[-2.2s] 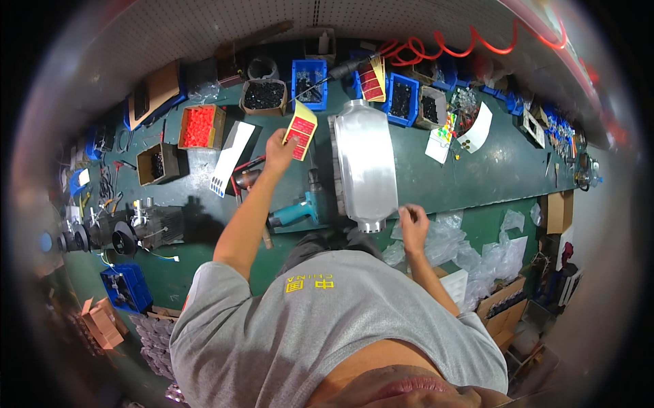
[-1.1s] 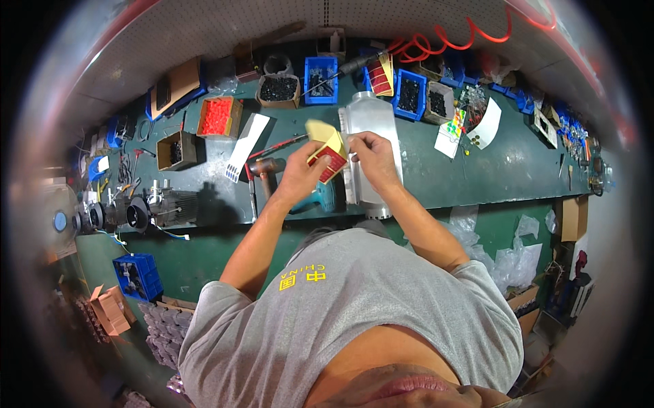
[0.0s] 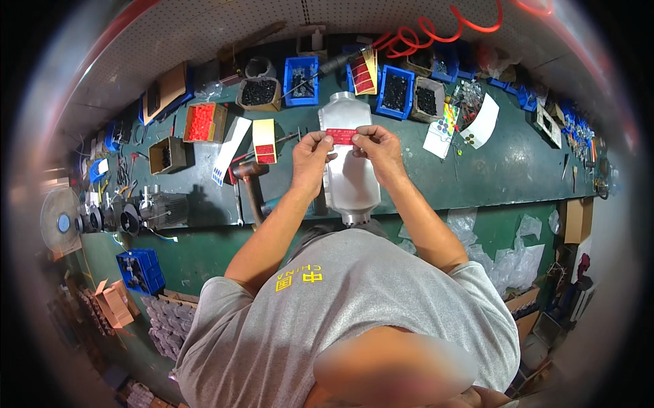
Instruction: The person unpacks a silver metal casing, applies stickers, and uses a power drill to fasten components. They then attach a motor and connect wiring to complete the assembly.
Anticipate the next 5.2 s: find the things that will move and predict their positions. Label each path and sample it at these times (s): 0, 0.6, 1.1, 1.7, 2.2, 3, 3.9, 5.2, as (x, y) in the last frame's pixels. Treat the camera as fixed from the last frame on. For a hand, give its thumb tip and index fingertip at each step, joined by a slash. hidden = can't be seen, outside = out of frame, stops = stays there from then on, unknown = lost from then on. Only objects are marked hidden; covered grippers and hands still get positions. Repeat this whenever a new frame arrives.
red label sticker: (341, 137) (347, 127) (347, 111) (348, 111) (348, 111) (342, 112) stops
teal power drill: (303, 201) (303, 201) (303, 201) (303, 201) (303, 201) (303, 201) (280, 201) (382, 220)
left hand: (329, 138)/(330, 135) (334, 131)/(329, 135) (335, 115)/(328, 119) (337, 114)/(329, 120) (336, 115)/(328, 119) (326, 121)/(320, 98) (274, 218)/(269, 194) (354, 220)/(357, 208)
right hand: (355, 136)/(357, 132) (358, 125)/(364, 120) (357, 111)/(367, 104) (357, 111)/(367, 104) (358, 110)/(369, 103) (384, 207)/(385, 205) (356, 217)/(355, 213) (352, 216)/(357, 209)

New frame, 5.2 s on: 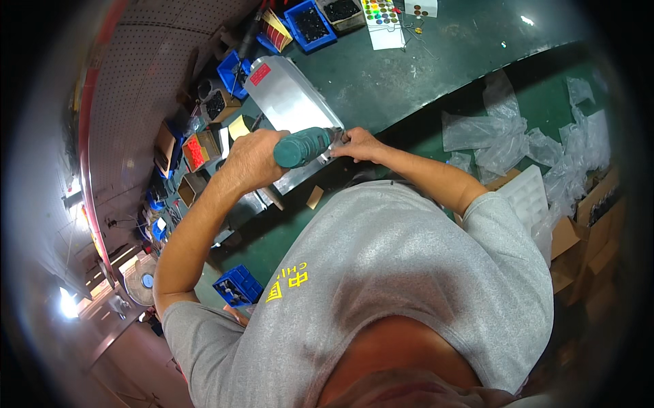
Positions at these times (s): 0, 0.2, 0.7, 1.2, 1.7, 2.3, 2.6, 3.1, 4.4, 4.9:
teal power drill: (304, 147) (305, 145) (306, 143) (298, 137) (284, 138) (244, 147) (238, 160) (205, 155) (201, 82) (197, 88)
left hand: (285, 161)/(285, 149) (285, 156)/(285, 145) (287, 154)/(280, 143) (282, 156)/(283, 142) (282, 165)/(280, 149) (257, 167)/(256, 151) (254, 176)/(253, 161) (223, 159)/(219, 150) (203, 112)/(202, 96) (200, 115)/(199, 103)
right hand: (332, 154)/(344, 145) (332, 154)/(344, 146) (332, 154)/(344, 145) (334, 154)/(345, 146) (344, 132)/(344, 127) (357, 124)/(356, 122) (350, 127)/(352, 129) (361, 120)/(362, 122) (345, 160)/(350, 153) (343, 158)/(351, 153)

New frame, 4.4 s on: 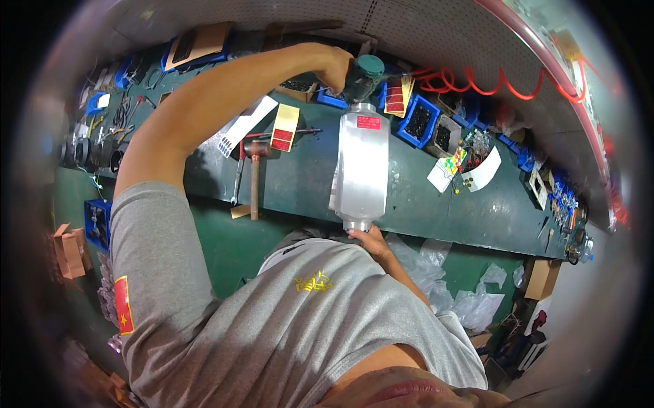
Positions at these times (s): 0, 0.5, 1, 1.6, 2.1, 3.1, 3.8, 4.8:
red label sticker: (369, 122) (369, 122) (369, 122) (369, 122) (369, 122) (369, 122) (404, 129) (502, 201)
silver casing cover: (364, 166) (365, 167) (366, 166) (374, 173) (374, 173) (371, 171) (405, 183) (480, 219)
silver casing base with oval hole: hidden hidden hidden hidden hidden hidden (352, 180) (352, 166)
teal power drill: (364, 75) (353, 73) (326, 80) (355, 131) (279, 161) (301, 182) stops
left hand: (333, 94)/(342, 81) (326, 92)/(330, 79) (312, 103)/(309, 79) (358, 161)/(351, 151) (294, 171)/(288, 167) (367, 102)/(361, 91) (411, 99)/(401, 104) (333, 203)/(326, 209)
right hand: (351, 231)/(351, 226) (352, 230)/(352, 227) (354, 230)/(354, 226) (431, 156)/(414, 152) (406, 185)/(408, 180) (364, 225)/(352, 224) (401, 236)/(389, 229) (462, 247)/(463, 239)

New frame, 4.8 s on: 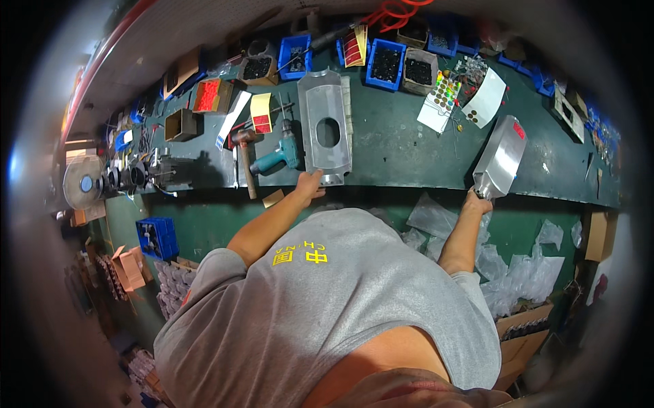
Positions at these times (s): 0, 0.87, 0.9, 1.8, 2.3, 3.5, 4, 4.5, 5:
finned motor assembly with black fan: (158, 170) (158, 170) (158, 170) (159, 171) (174, 185) (259, 121) (300, 113) (321, 123) (330, 125)
left hand: (320, 168)/(319, 176) (307, 174)/(311, 176) (301, 175)/(306, 177) (171, 184)/(191, 172) (178, 189)/(193, 172) (223, 116)/(249, 108) (290, 87)/(267, 81) (336, 104)/(296, 77) (348, 110)/(311, 81)
right hand: (491, 197)/(492, 187) (462, 199)/(451, 200) (460, 196)/(450, 198) (144, 169)/(154, 146) (169, 188)/(161, 178) (285, 185)/(295, 157) (316, 166)/(292, 174) (323, 176)/(299, 174) (324, 180)/(311, 185)

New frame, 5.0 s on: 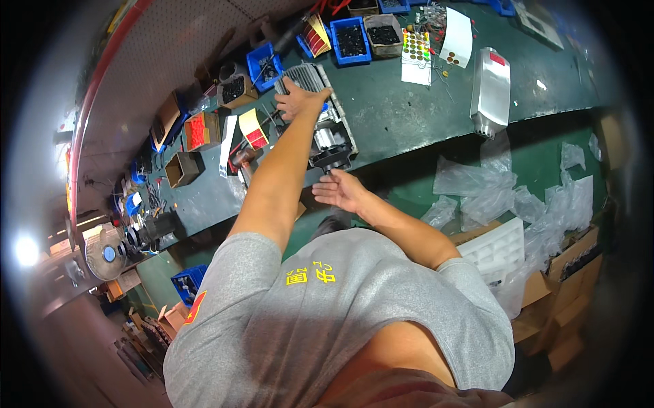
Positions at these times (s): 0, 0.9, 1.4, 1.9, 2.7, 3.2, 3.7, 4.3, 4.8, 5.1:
left hand: (329, 94)/(284, 80) (303, 146)/(303, 146) (304, 157)/(303, 152) (283, 169)/(284, 166) (282, 170)/(287, 165) (284, 149)/(287, 144) (281, 158)/(284, 153) (280, 186)/(282, 181) (262, 169)/(265, 164) (305, 107)/(308, 103)
right hand: (333, 170)/(322, 179) (352, 139)/(360, 145) (365, 141)/(369, 149) (379, 143)/(379, 146) (345, 63)/(345, 66) (370, 103)/(371, 107) (373, 41)/(374, 42) (376, 11)/(374, 12) (348, 16)/(347, 14) (335, 82)/(331, 78)

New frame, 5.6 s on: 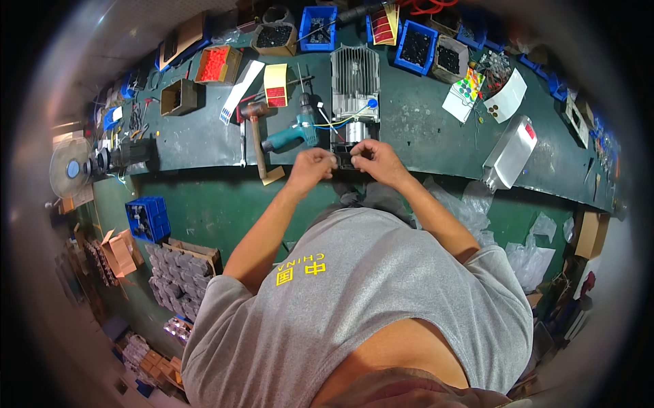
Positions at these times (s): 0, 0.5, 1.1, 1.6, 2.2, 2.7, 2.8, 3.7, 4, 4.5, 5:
left hand: (333, 160)/(334, 160) (326, 129)/(326, 134) (327, 131)/(322, 136) (331, 131)/(324, 134) (327, 133)/(323, 140) (327, 136)/(323, 143) (329, 135)/(326, 140) (325, 117)/(322, 125) (323, 107)/(320, 115) (309, 130)/(302, 129) (333, 185)/(326, 185)
right hand: (355, 160)/(354, 156) (361, 160)/(361, 157) (362, 161)/(360, 159) (360, 160)/(360, 158) (365, 158)/(364, 155) (378, 143)/(376, 140) (380, 140)/(378, 138) (387, 230)/(387, 229) (352, 267)/(349, 266) (389, 288)/(390, 290) (431, 312)/(424, 315)

